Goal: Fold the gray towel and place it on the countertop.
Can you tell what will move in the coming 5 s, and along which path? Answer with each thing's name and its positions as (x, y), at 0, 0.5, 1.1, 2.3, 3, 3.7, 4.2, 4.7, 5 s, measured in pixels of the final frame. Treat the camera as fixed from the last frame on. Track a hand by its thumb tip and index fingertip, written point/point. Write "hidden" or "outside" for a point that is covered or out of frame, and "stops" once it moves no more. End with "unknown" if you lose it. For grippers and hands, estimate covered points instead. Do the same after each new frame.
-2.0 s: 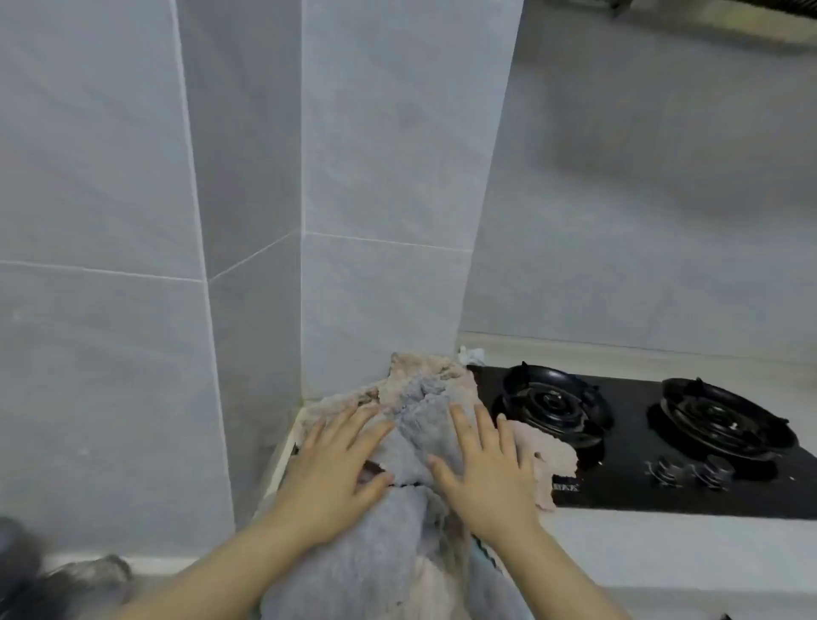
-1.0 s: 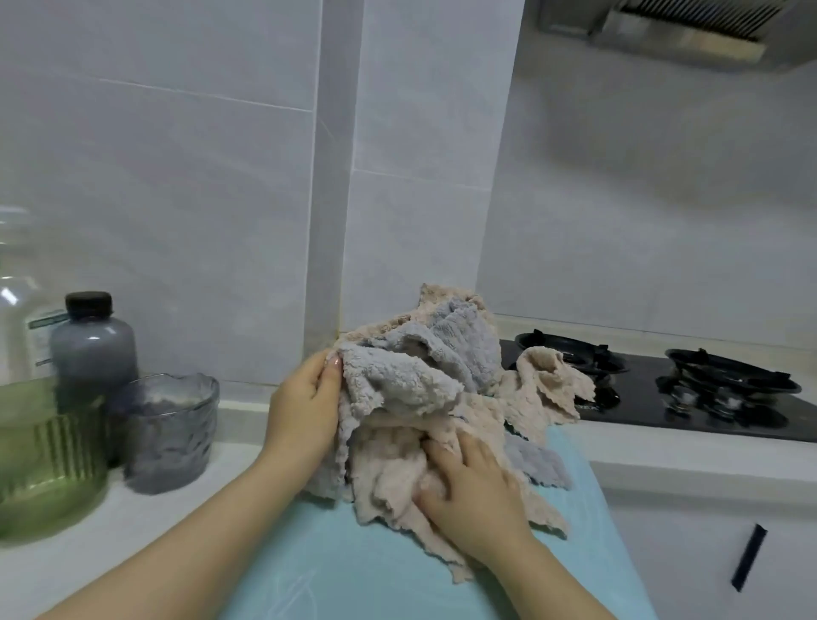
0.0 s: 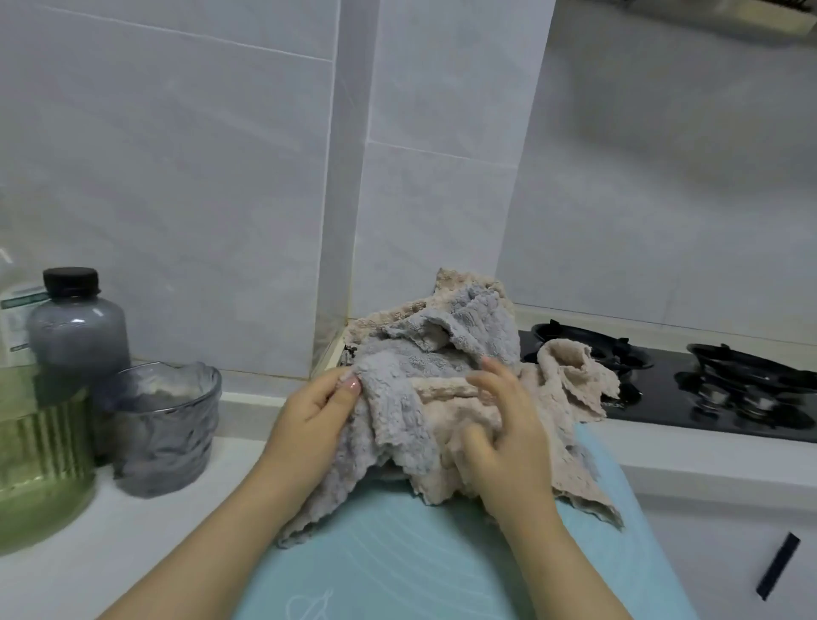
gray towel: (373, 428) (436, 456) (416, 542) (457, 487) (496, 503) (495, 516) (499, 592) outside (453, 545)
pink towel: (466, 441) (508, 462) stops
left hand: (360, 373)/(387, 379) (360, 397)/(347, 388) (377, 414)/(385, 431) (371, 394)/(372, 393) outside/(494, 588) (410, 616)/(394, 561) (322, 597)/(339, 599) (322, 511)/(330, 498) (332, 441)/(338, 431)
right hand: (464, 415)/(451, 369) (461, 405)/(453, 418) (411, 453)/(405, 436) (535, 378)/(543, 387) (529, 575)/(542, 563) (602, 618)/(566, 598) outside (627, 574)/(630, 569) (581, 478)/(600, 500)

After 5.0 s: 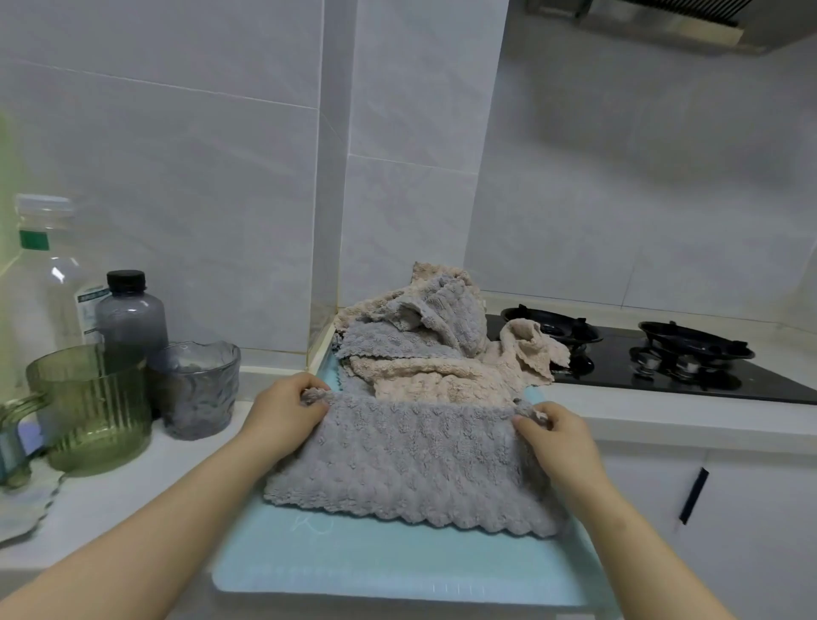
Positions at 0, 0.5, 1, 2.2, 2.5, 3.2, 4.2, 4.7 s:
gray towel: (415, 460) (413, 469) (413, 455) (427, 443) (433, 440) (361, 439) stops
left hand: (327, 397)/(331, 390) (337, 413)/(342, 403) (337, 384)/(337, 380) (380, 444)/(396, 408) (383, 455)/(398, 415) (348, 392)/(350, 366) (354, 433)/(358, 405) (353, 417)/(360, 404)
right hand: (512, 415)/(522, 427) (482, 421)/(492, 421) (501, 416)/(518, 414) (496, 405)/(522, 383) (507, 425)/(516, 381) (389, 362)/(387, 339) (378, 421)/(408, 389) (370, 428)/(400, 396)

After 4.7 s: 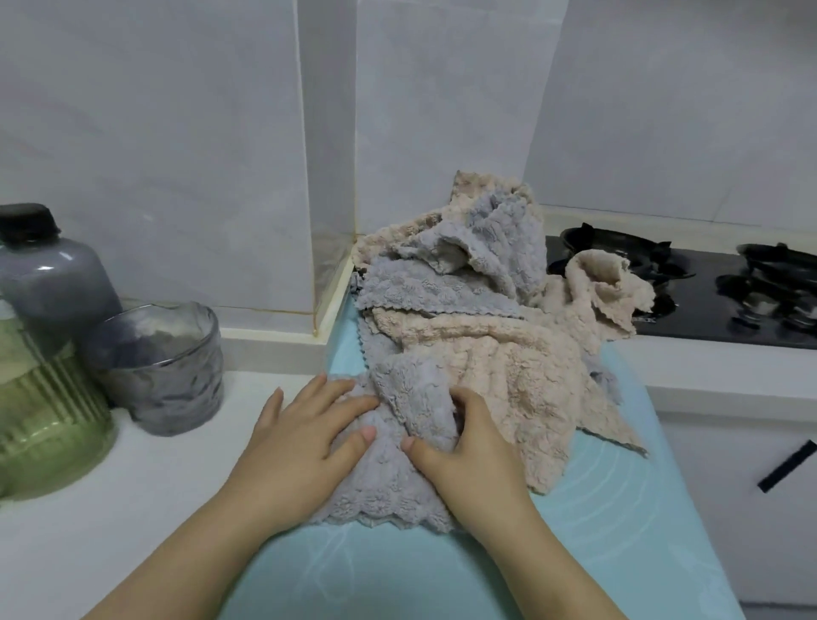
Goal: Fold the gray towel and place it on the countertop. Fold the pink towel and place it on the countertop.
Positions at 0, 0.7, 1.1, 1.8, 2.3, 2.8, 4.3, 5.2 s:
gray towel: (389, 447) (755, 253) outside outside outside outside hidden hidden
left hand: (377, 436)/(386, 385) (592, 328)/(524, 307) outside outside outside outside outside (706, 458)/(682, 438)
right hand: (401, 429)/(441, 376) (691, 345)/(627, 341) outside outside outside outside outside (665, 420)/(660, 413)

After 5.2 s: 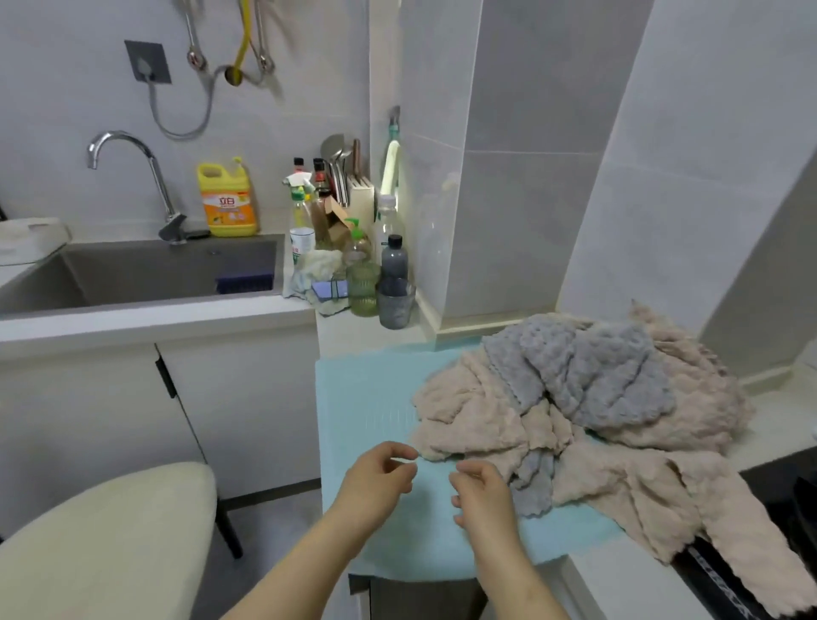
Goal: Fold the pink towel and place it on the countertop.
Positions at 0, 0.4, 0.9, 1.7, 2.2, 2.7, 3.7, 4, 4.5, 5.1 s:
pink towel: (470, 412) (470, 399) (450, 410) (430, 414) (410, 418) (396, 418) (411, 415) (415, 422) (434, 419) (433, 419)
left hand: (409, 463)/(419, 453) (439, 400)/(444, 383) (440, 397)/(423, 383) (429, 381)/(415, 391) (431, 358)/(431, 352) (421, 365)/(412, 376) (428, 336)/(429, 336) (428, 369)/(428, 364) (446, 335)/(459, 317) (452, 343)/(450, 336)
right hand: (453, 476)/(450, 466) (449, 427)/(463, 405) (440, 429)/(450, 407) (427, 430)/(426, 419) (415, 409)/(411, 408) (405, 428)/(413, 406) (440, 444)/(433, 436) (436, 451)/(430, 429) (487, 424)/(486, 419) (487, 439)/(471, 420)

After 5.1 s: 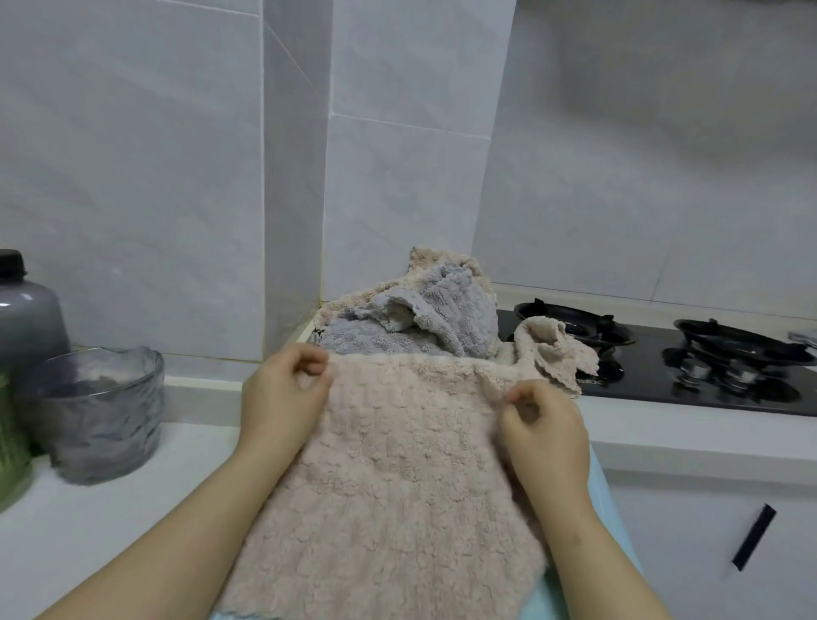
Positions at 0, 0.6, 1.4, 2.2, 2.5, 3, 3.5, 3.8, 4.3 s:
pink towel: (402, 486) (394, 489) (403, 483) (406, 488) (410, 489) (416, 477) (422, 482) (429, 494) (394, 597)
left hand: (330, 372)/(333, 360) (340, 364)/(345, 362) (302, 361)/(323, 376) (357, 470)/(364, 485) outside/(365, 589) (321, 573)/(338, 538) (341, 616)/(348, 530) (283, 556)/(295, 547) (247, 553)/(250, 517)
right hand: (511, 411)/(502, 404) (492, 418)/(484, 420) (533, 388)/(509, 371) (450, 509)/(454, 512) outside/(423, 559) (554, 559)/(526, 550) (582, 555)/(561, 536) (604, 583)/(594, 588) (585, 592)/(590, 594)

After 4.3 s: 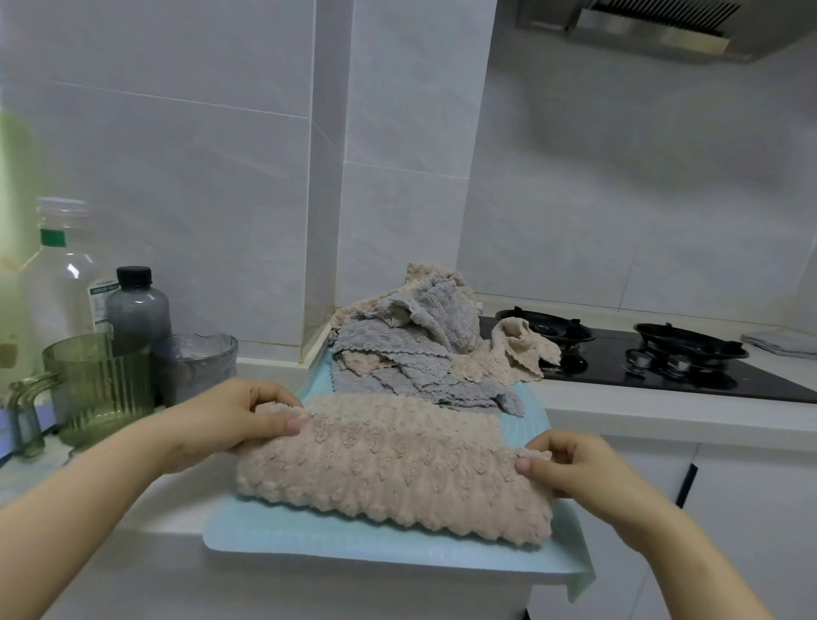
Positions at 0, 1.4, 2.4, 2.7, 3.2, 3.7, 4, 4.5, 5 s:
pink towel: (398, 467) (409, 424) (411, 414) (365, 416) (360, 417) (358, 412) (364, 404) (399, 377) (752, 353)
left hand: (316, 433)/(310, 427) (337, 360)/(341, 350) (347, 401)/(351, 400) (331, 354)/(346, 393) (333, 389)/(335, 395) (350, 410)/(359, 384) (356, 421)/(363, 367) (398, 379)/(384, 346) (743, 354)/(723, 332)
right hand: (512, 466)/(516, 469) (502, 371)/(504, 372) (482, 371)/(486, 370) (367, 360)/(365, 363) (392, 380)/(400, 388) (372, 395)/(384, 359) (397, 403)/(388, 370) (431, 387)/(417, 361) (793, 368)/(779, 336)

